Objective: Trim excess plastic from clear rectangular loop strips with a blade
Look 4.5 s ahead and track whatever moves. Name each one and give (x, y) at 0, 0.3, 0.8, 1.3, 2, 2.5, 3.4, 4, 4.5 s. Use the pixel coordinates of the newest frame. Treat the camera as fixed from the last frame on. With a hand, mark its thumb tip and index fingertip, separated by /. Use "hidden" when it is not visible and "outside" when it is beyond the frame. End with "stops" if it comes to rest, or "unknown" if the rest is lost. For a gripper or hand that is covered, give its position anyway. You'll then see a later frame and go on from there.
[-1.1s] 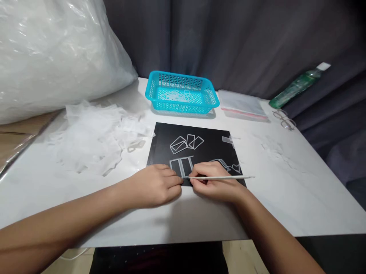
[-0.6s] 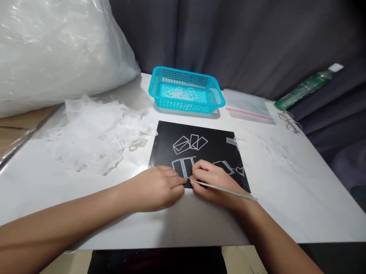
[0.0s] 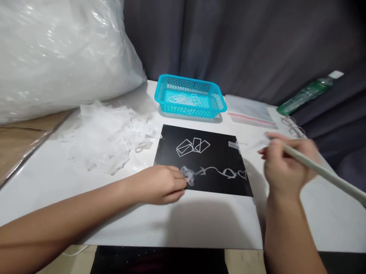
white craft knife: (320, 170) (316, 158) (231, 164) (237, 170) (239, 184) (251, 179) (230, 193) (258, 183) (236, 163)
clear rectangular plastic loop: (188, 176) (191, 175) (198, 170) (197, 176) (189, 176) (196, 174) (187, 179) (197, 171) (186, 149)
stringy plastic offcut: (228, 173) (238, 177) stops
left hand: (184, 191)/(182, 192) (186, 192)/(184, 192) (194, 167)/(194, 160) (196, 170)/(191, 167) (194, 175)/(193, 154) (190, 193)/(192, 139) (148, 143)/(192, 130) (162, 148)/(183, 132) (180, 153)/(184, 133)
right hand: (282, 143)/(278, 153) (285, 141)/(294, 149) (214, 164)/(221, 170) (216, 175)/(220, 179) (213, 201)/(215, 202) (236, 191)/(234, 195) (221, 229)/(218, 223) (256, 208)/(249, 212) (204, 162)/(209, 169)

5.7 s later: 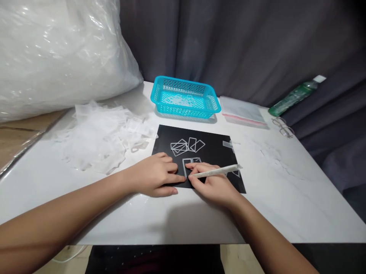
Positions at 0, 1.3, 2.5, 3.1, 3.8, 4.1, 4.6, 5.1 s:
white craft knife: (214, 172) (196, 213) (222, 161) (211, 165) (266, 150) (273, 151) (259, 149) (247, 161)
clear rectangular plastic loop: (192, 166) (192, 166) (192, 167) (184, 175) hidden hidden hidden hidden
bunch of trimmed plastic loops: (188, 146) (188, 146) (188, 146) (188, 146) (194, 143) (191, 122) (187, 88) hidden
left hand: (178, 192)/(185, 181) (178, 189)/(186, 181) (186, 180)/(189, 173) (185, 189)/(185, 187) (193, 156)/(195, 142) (205, 149)/(201, 148) (197, 82)/(197, 73) (188, 158)/(190, 153)
right hand: (192, 177)/(195, 184) (194, 176)/(192, 183) (210, 162)/(212, 165) (194, 172)/(196, 175) (235, 137)/(238, 141) (245, 135)/(246, 140) (232, 135)/(233, 142) (235, 138)/(228, 136)

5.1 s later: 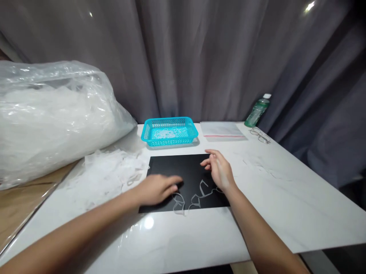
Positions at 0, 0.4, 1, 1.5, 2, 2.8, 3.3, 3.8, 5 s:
white craft knife: (222, 174) (205, 206) (217, 205) (278, 179) (228, 168) (212, 176) (210, 178) (196, 201) (211, 207)
stringy plastic offcut: (193, 199) (179, 199) (184, 199) (208, 171) hidden hidden hidden hidden hidden
clear rectangular plastic loop: hidden hidden hidden hidden hidden hidden (101, 152) (176, 189) (172, 197)
clear plastic loop strip: hidden hidden hidden hidden hidden hidden (93, 161) (163, 191) (154, 192)
left hand: (175, 181)/(178, 176) (158, 186)/(164, 191) (159, 184)/(163, 185) (152, 180)/(159, 177) (159, 181)/(166, 181) (121, 166)/(118, 167) (97, 139)/(98, 147) (168, 191)/(174, 177) (176, 209)/(179, 201)
right hand: (207, 156)/(203, 155) (196, 200)/(201, 193) (211, 192)/(215, 191) (245, 154)/(257, 160) (226, 154)/(225, 154) (209, 164)/(213, 165) (205, 166)/(211, 168) (182, 189)/(190, 184) (180, 188)/(190, 190)

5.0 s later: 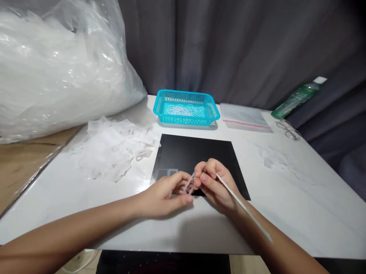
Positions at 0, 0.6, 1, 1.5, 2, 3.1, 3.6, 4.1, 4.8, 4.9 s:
white craft knife: (243, 205) (298, 190) (247, 201) (255, 192) (227, 210) (221, 192) (226, 182) (214, 182) (214, 215) (214, 212)
clear rectangular plastic loop: (189, 183) (186, 180) (175, 171) (176, 175) (184, 185) (187, 190) (187, 181) stops
clear plastic loop strip: (168, 174) hidden hidden hidden hidden (173, 172) stops
left hand: (193, 197)/(195, 187) (183, 174)/(174, 191) (182, 179)/(162, 175) (181, 185)/(169, 177) (184, 178)/(186, 178) (176, 202)/(184, 194) (178, 198)/(184, 192) (178, 202)/(183, 196) stops
right hand: (202, 176)/(212, 179) (247, 154)/(263, 160) (212, 171)/(230, 172) (231, 159)/(250, 171) (197, 181)/(214, 186) (193, 199)/(193, 196) (197, 178)/(197, 178) (190, 191)/(191, 193) (192, 194)/(189, 199) (194, 191)/(191, 198)

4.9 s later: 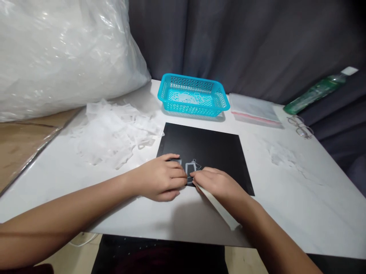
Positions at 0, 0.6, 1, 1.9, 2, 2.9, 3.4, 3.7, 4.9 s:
white craft knife: (217, 205) (249, 165) (243, 173) (282, 149) (247, 153) (249, 155) (249, 190) (250, 186) (354, 167)
clear rectangular plastic loop: (191, 170) (193, 165) (186, 163) (198, 160) (197, 160) (199, 159) (197, 160) (200, 164) (184, 150)
clear plastic loop strip: (177, 163) hidden hidden (175, 174) stops
left hand: (179, 191)/(186, 187) (189, 182)/(187, 176) (186, 168)/(180, 156) (204, 154)/(199, 148) (202, 152)/(198, 147) (199, 155)/(197, 150) (204, 162)/(199, 165) (204, 168)/(200, 172) (185, 138)/(181, 143)
right hand: (197, 183)/(193, 189) (211, 159)/(216, 166) (206, 163)/(210, 169) (243, 144)/(245, 150) (221, 149)/(225, 156) (216, 150)/(220, 158) (210, 164)/(208, 165) (214, 159)/(212, 161) (317, 144)/(320, 152)

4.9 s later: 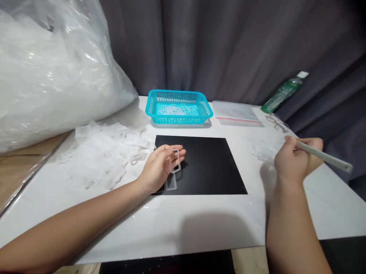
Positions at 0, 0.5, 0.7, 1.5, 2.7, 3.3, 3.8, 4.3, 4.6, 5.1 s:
white craft knife: (321, 155) (302, 150) (292, 149) (283, 150) (208, 191) (216, 187) (215, 183) (209, 179) (209, 179) (209, 184)
clear rectangular plastic loop: (175, 161) (190, 171) (197, 192) (196, 172) hidden hidden hidden hidden hidden hidden
clear plastic loop strip: (170, 183) hidden hidden hidden (170, 182) (178, 184) (180, 178) stops
left hand: (175, 150)/(172, 155) (168, 145)/(192, 151) (166, 143)/(202, 154) (191, 171)/(202, 166) (163, 191)/(173, 176) (167, 185)/(172, 175) (170, 200)/(177, 181) (170, 206)/(179, 192) stops
right hand: (290, 139)/(294, 146) (269, 141)/(273, 146) (259, 141)/(262, 146) (252, 141)/(254, 145) (181, 192)/(181, 193) (188, 195)/(188, 197) (188, 185)/(186, 186) (186, 187)/(184, 190) (186, 187)/(183, 191) (186, 189)/(184, 193)

